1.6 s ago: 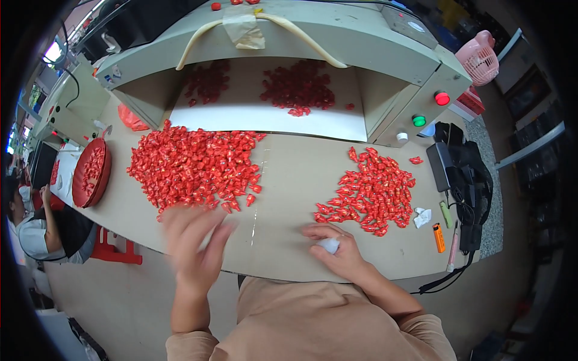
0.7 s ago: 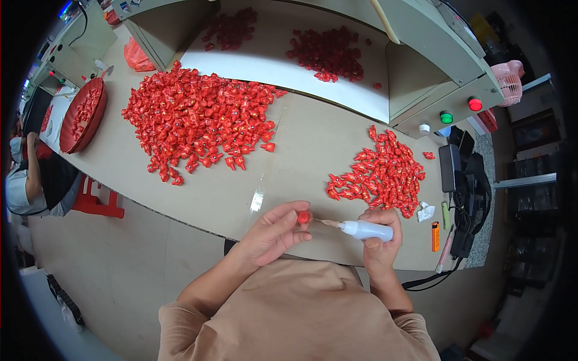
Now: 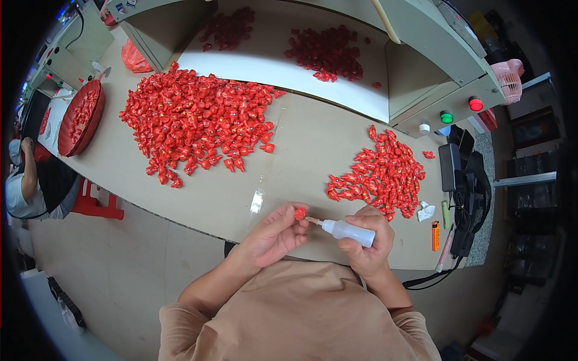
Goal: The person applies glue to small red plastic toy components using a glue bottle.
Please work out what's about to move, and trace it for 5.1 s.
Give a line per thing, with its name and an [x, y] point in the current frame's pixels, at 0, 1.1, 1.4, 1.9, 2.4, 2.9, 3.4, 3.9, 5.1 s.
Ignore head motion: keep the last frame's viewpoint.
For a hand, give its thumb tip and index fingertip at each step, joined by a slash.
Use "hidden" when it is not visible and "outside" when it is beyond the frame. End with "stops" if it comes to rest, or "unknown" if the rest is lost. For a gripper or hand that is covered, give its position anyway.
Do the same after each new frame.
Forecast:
white glue bottle: [349, 232] [349, 231] [350, 232] [350, 234] [351, 236] [358, 227] [363, 110] [354, 83] [347, 220]
red plastic toy head: [300, 214] [302, 216] [302, 215] [305, 213] [306, 211] [303, 205] [286, 185] [290, 183] [307, 203]
left hand: [287, 207]/[305, 208] [289, 209]/[306, 209] [290, 211]/[305, 208] [293, 214]/[302, 204] [293, 216]/[300, 205] [290, 208]/[299, 197] [275, 185]/[287, 186] [277, 184]/[294, 181] [297, 205]/[309, 199]
right hand: [329, 246]/[351, 220] [328, 240]/[352, 219] [328, 242]/[353, 220] [327, 242]/[353, 221] [327, 242]/[353, 223] [339, 235]/[360, 215] [345, 109]/[351, 104] [342, 82]/[342, 74] [321, 210]/[319, 200]

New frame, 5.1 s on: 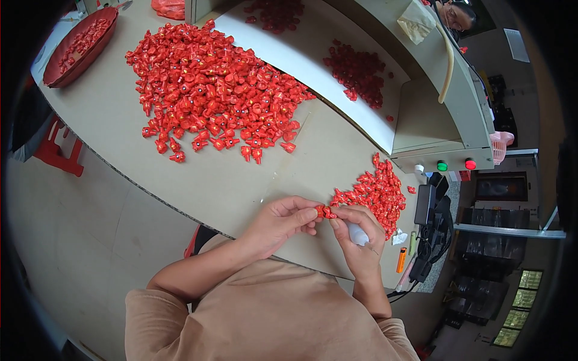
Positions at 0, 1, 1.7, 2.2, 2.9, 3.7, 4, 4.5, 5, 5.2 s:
white glue bottle: [358, 235] [370, 243] [362, 241] [362, 243] [361, 243] [361, 243] [361, 243] [367, 233] [368, 240] [363, 242]
red plastic toy head: [320, 211] [324, 218] [326, 222] [325, 225] [324, 225] [325, 225] [325, 225] [327, 217] [326, 230] [324, 232]
red plastic toy body: [330, 213] [343, 223] [334, 225] [331, 228] [330, 228] [330, 228] [330, 229] [335, 219] [335, 231] [331, 228]
left hand: [310, 211]/[321, 208] [314, 222]/[321, 215] [318, 225]/[324, 217] [318, 226]/[323, 221] [318, 227]/[322, 221] [317, 228]/[321, 222] [318, 227]/[322, 221] [319, 225]/[325, 212] [319, 238]/[323, 222] [315, 229]/[318, 227]
right hand: [333, 221]/[336, 211] [342, 231]/[347, 222] [339, 230]/[342, 221] [336, 236]/[337, 227] [336, 238]/[336, 226] [336, 237]/[335, 226] [336, 238]/[335, 226] [338, 227]/[341, 219] [340, 237]/[341, 226] [339, 236]/[340, 222]

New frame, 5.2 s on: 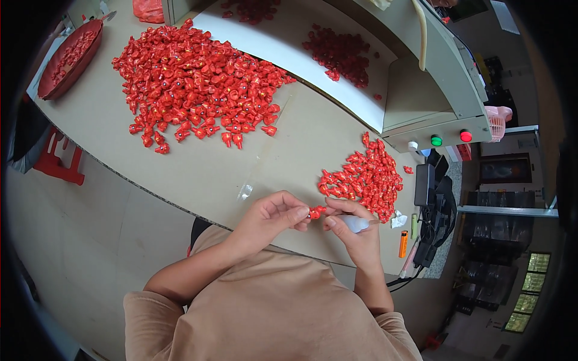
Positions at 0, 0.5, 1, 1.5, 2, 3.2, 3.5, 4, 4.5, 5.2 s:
white glue bottle: [355, 223] [349, 221] [366, 217] [366, 221] [367, 226] [363, 227] [357, 225] [348, 223] stops
red plastic toy head: [312, 214] [312, 216] [310, 204] [311, 198] stops
red plastic toy body: [321, 210] [320, 215] [317, 201] stops
left hand: [301, 210]/[306, 209] [303, 209]/[308, 208] [311, 211]/[309, 202] [312, 91]/[312, 87] [316, 101]/[314, 94] [285, 195]/[303, 190] [287, 197]/[302, 194] stops
right hand: [328, 218]/[328, 203] [323, 217]/[322, 205] [363, 202]/[351, 195] [368, 211]/[354, 200] [361, 220]/[361, 204] [369, 237]/[364, 215] [346, 235]/[358, 213] [328, 233]/[351, 214] stops

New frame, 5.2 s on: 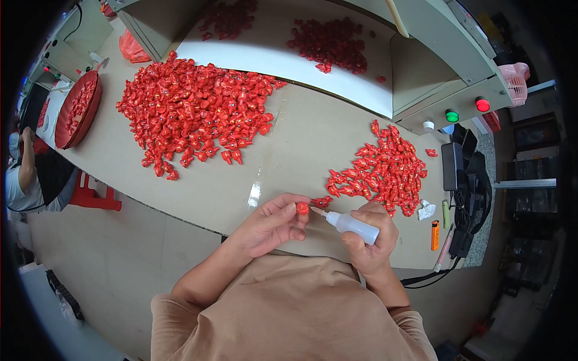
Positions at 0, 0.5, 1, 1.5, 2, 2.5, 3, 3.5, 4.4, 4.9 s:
white glue bottle: [353, 227] [354, 228] [353, 230] [365, 145] [328, 68] [337, 76] [348, 176] [352, 212] [355, 225] [358, 230]
red plastic toy head: [302, 208] [303, 207] [303, 204] [290, 189] [294, 190] [299, 192] [287, 189] [296, 197] [314, 208] [317, 215]
red plastic toy body: hidden hidden hidden hidden hidden hidden [311, 178] [317, 198] [319, 209] [323, 217]
left hand: [289, 205]/[306, 202] [289, 208]/[303, 197] [288, 206]/[301, 195] [278, 189]/[296, 187] [280, 190]/[300, 189] [285, 194]/[302, 189] [277, 195]/[292, 185] [285, 200]/[299, 194] [303, 212]/[314, 203] [309, 219]/[318, 212]
right hand: [331, 235]/[356, 215] [331, 237]/[357, 217] [332, 235]/[356, 217] [351, 149]/[363, 138] [326, 68]/[327, 59] [338, 79]/[334, 70] [318, 180]/[321, 171] [324, 207]/[323, 195] [329, 219]/[326, 209] [334, 226]/[329, 215]

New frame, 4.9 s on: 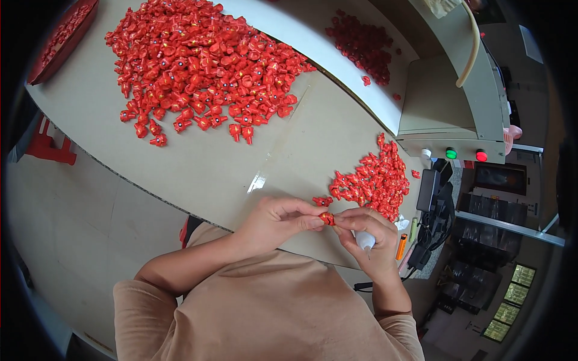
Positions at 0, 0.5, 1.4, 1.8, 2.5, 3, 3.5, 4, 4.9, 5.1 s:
red plastic toy head: [324, 218] [325, 219] [325, 219] [325, 219] [325, 220] [324, 216] [323, 216] [318, 209] [322, 163] [322, 163]
red plastic toy body: [331, 220] [331, 222] [331, 223] [331, 222] [331, 223] [331, 218] [332, 214] [328, 208] [329, 169] [329, 169]
right hand: [338, 231]/[339, 221] [338, 233]/[337, 221] [339, 235]/[338, 223] [338, 234]/[337, 222] [339, 233]/[337, 222] [339, 229]/[338, 220] [336, 224]/[338, 215] [340, 225]/[340, 216] [350, 226]/[352, 219] [349, 227]/[352, 218]

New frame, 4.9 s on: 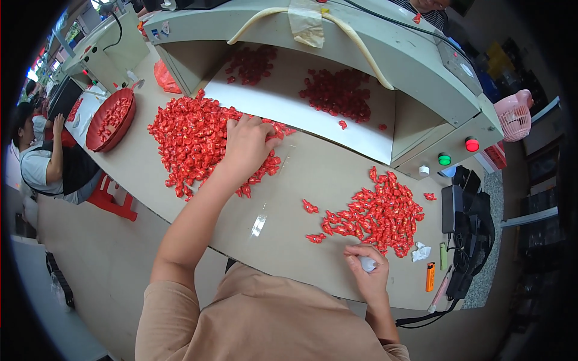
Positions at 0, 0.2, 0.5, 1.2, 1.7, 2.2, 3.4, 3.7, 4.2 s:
white glue bottle: [367, 263] [366, 263] [368, 268] [350, 264] [345, 268] [328, 268] stops
left hand: [278, 141]/[272, 135] [281, 149]/[276, 140] [288, 152]/[285, 142] [283, 234]/[303, 235] [281, 239]/[300, 245] [283, 238]/[299, 244] [284, 240]/[300, 245] [284, 241]/[299, 244] [284, 244]/[297, 239]
right hand: [349, 258]/[349, 250] [346, 258]/[348, 250] [347, 266]/[350, 251] [355, 277]/[354, 253] [341, 283]/[355, 258] [309, 276]/[334, 257] stops

